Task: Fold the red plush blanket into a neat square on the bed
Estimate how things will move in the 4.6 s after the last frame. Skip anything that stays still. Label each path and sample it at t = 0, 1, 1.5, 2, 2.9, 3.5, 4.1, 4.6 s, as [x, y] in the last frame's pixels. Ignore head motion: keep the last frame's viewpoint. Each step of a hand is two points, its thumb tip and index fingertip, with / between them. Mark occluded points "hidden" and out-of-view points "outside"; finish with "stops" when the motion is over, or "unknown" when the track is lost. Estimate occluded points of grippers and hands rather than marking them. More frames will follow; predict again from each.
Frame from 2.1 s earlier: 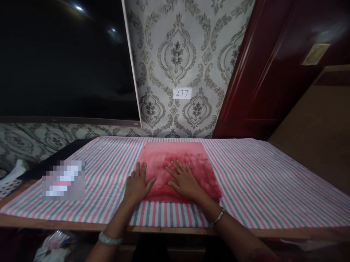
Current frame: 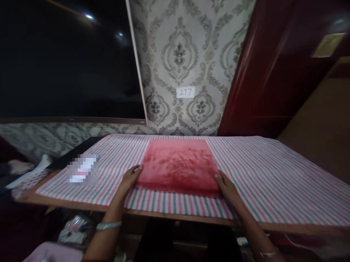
folded red plush blanket: [178, 166] [184, 170] [183, 146] [182, 171] stops
left hand: [142, 166]/[141, 166] [144, 187]/[147, 170] [136, 124]/[136, 121] [160, 142]/[156, 146] [176, 155]/[170, 147] [175, 153]/[170, 146] [183, 163]/[181, 154] [183, 162]/[182, 152]

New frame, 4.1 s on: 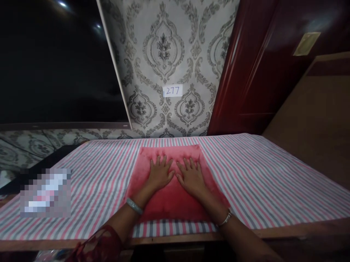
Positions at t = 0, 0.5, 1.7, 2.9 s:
left hand: [173, 172]/[171, 160] [173, 170]/[172, 158] [153, 192]/[153, 178] [138, 165]/[137, 165]
right hand: [177, 174]/[177, 162] [177, 173]/[178, 162] [193, 195]/[190, 180] [204, 163]/[201, 152]

